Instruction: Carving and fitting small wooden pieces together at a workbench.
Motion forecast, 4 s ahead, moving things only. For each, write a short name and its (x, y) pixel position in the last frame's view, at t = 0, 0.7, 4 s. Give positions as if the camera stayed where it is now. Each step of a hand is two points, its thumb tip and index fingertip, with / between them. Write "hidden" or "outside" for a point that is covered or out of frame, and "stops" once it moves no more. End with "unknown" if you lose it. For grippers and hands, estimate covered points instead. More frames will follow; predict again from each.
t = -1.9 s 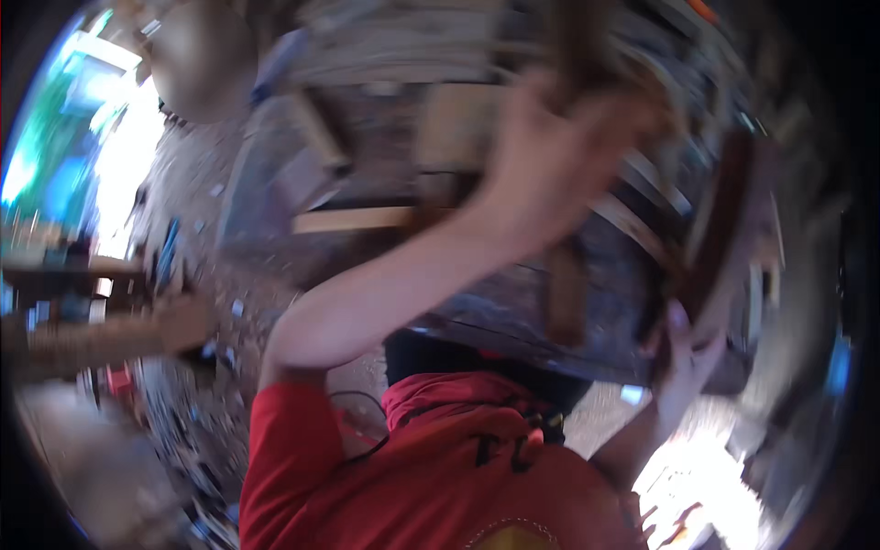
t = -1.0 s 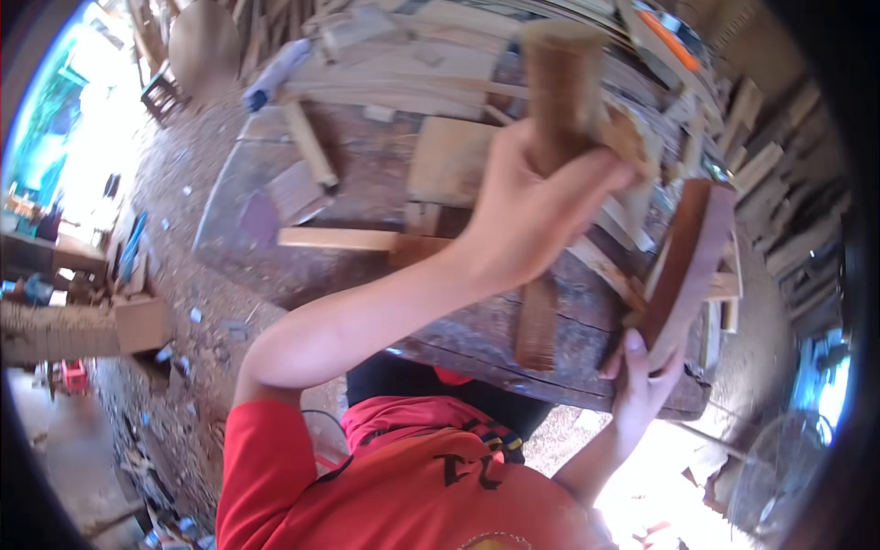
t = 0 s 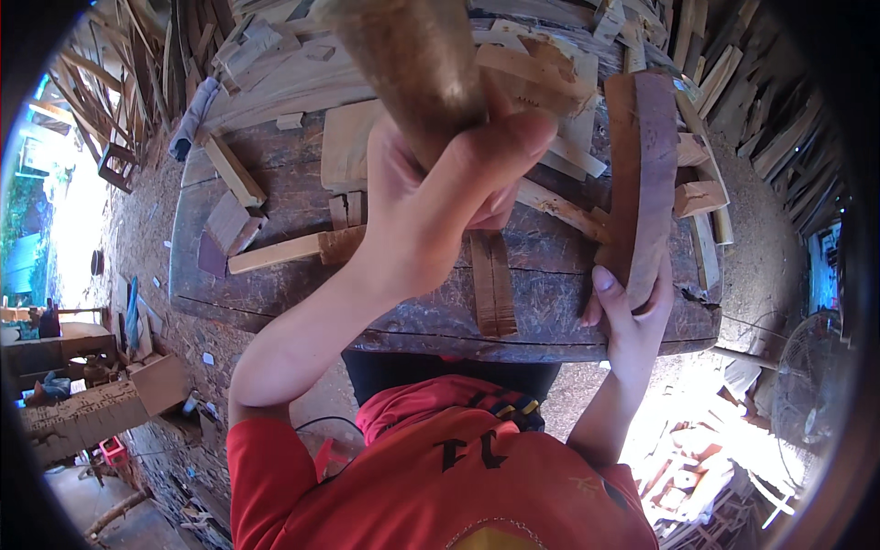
chisel with round wooden handle: (424, 89) (425, 259) (594, 172)
long dark wooden club: (639, 186) (621, 177) hidden
left hand: (523, 123)/(493, 146) (568, 265)/(507, 232) (621, 240)/(603, 238)

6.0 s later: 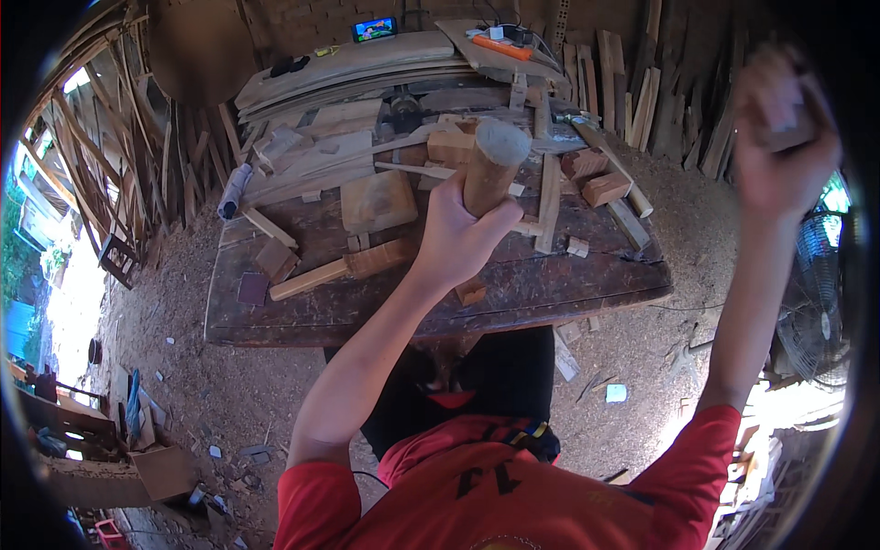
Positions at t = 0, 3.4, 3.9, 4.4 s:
chisel with round wooden handle: (491, 173) (472, 159) stops
long dark wooden club: (781, 103) (527, 93) (649, 83) (541, 156)
right hand: (787, 125)/(738, 59) (616, 140)/(609, 72) (666, 58)/(660, 35) (572, 188)/(581, 155)

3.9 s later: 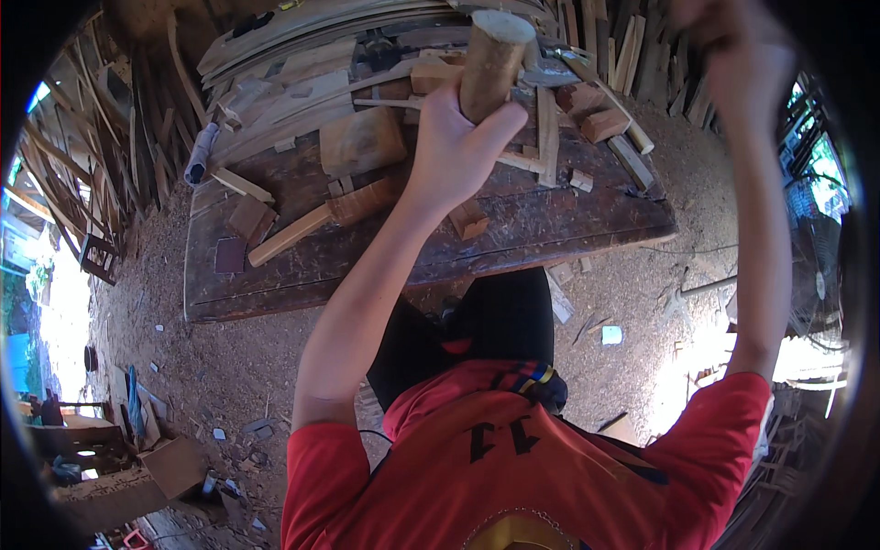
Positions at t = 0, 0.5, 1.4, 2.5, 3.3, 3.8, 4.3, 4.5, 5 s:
chisel with round wooden handle: (490, 77) (494, 78) (546, 112) (512, 201) (484, 179) (464, 220) (488, 219) (506, 218) (583, 172)
long dark wooden club: (708, 16) (555, 90) (534, 121) stops
small curved brown wood block: (466, 217) (466, 217) (466, 217) (403, 132) (356, 111) (320, 88) (352, 92) (379, 98) (437, 145)
left hand: (519, 111)/(507, 111) (516, 119)/(510, 119) (397, 129)/(412, 82) (423, 79)/(441, 94) (311, 78)/(375, 59) (270, 66)/(332, 37) (310, 69)/(360, 54) (338, 71)/(375, 59) (426, 137)/(422, 118)
right hand: outside (589, 125)/(598, 91) (596, 63)/(582, 50) (541, 237)/(520, 191) (514, 230)/(500, 180) (490, 264)/(482, 207) (519, 260)/(505, 206) (538, 259)/(529, 209) (613, 214)/(620, 159)

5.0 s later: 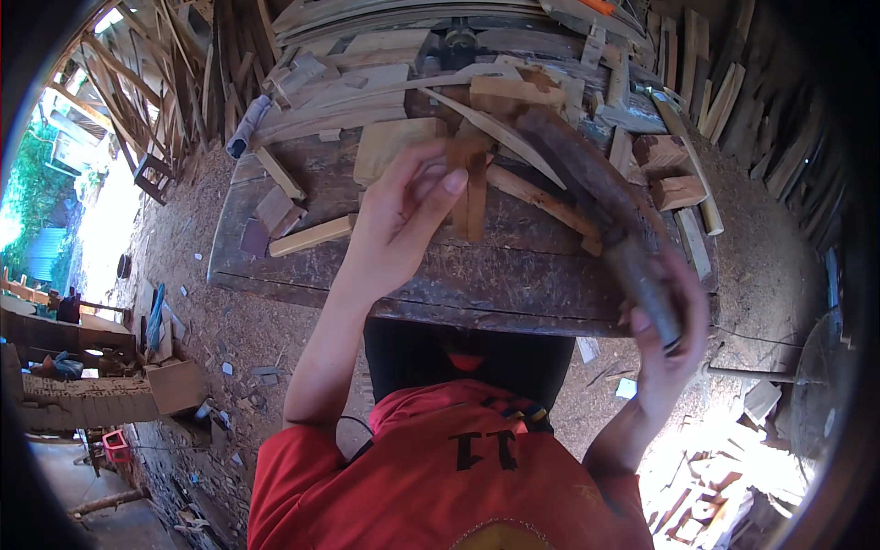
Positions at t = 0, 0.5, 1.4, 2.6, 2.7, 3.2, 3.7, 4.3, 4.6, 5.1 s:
chisel with round wooden handle: (626, 254) (681, 127) (617, 176) (674, 263) (673, 269) (664, 259) (661, 254) (648, 246) (648, 266) (649, 266)
small curved brown wood block: (467, 186) (478, 230) (471, 249) (508, 253) stops
left hand: (455, 177)/(460, 148) (479, 235)/(480, 190) (495, 233)/(493, 130) (497, 271)/(516, 236) (497, 271)/(517, 238) (498, 269)/(516, 236) (497, 267)/(516, 233) stops

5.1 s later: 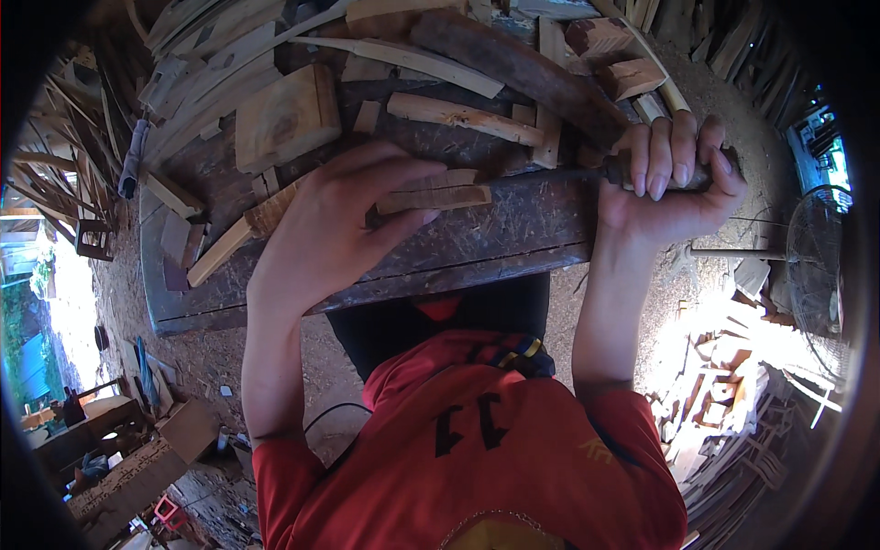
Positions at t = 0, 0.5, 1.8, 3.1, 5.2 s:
chisel with round wooden handle: (619, 170) (621, 185) (629, 147) (644, 133) (494, 58)
long dark wooden club: (523, 73) (523, 73) (523, 73) (775, 176) hidden
small curved brown wood block: (435, 192) (434, 192) (369, 177) stops
left hand: (421, 220)/(438, 168) (416, 219)/(434, 169) (631, 179)/(604, 144) (639, 171)/(608, 153) (546, 87)/(519, 101)
right hand: (734, 160)/(713, 158) (741, 180)/(722, 188) (791, 191)/(715, 92) (829, 263)/(836, 233) unknown

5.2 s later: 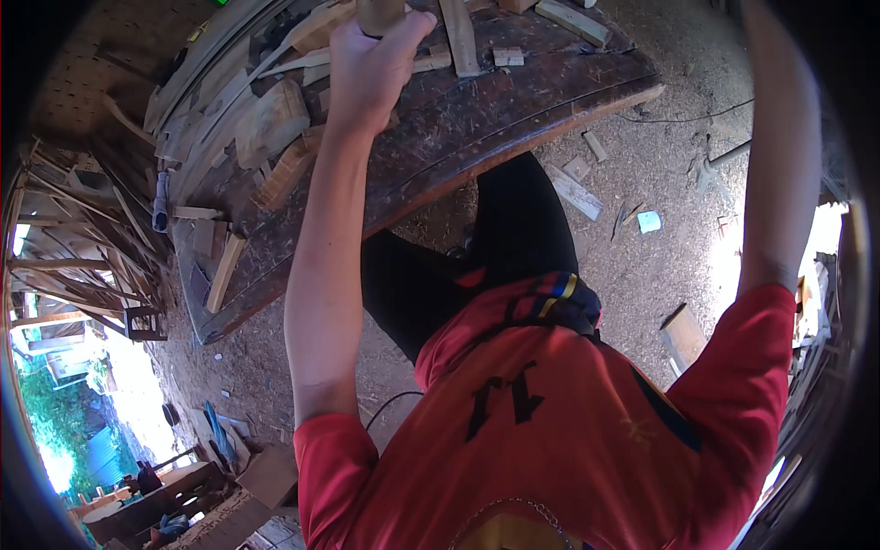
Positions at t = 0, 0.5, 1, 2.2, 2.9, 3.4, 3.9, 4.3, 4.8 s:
chisel with round wooden handle: (381, 14) (390, 10) outside outside outside outside outside (484, 11) (494, 32)
long dark wooden club: hidden hidden hidden hidden hidden hidden hidden outside (408, 6)
left hand: (428, 15)/(412, 32) (439, 15)/(423, 31) (463, 24)/(460, 23) (463, 27)/(460, 35) (475, 20)/(469, 28) (449, 21)/(435, 32) (454, 23)/(439, 34) (503, 40)/(484, 41) (502, 60)/(470, 40)

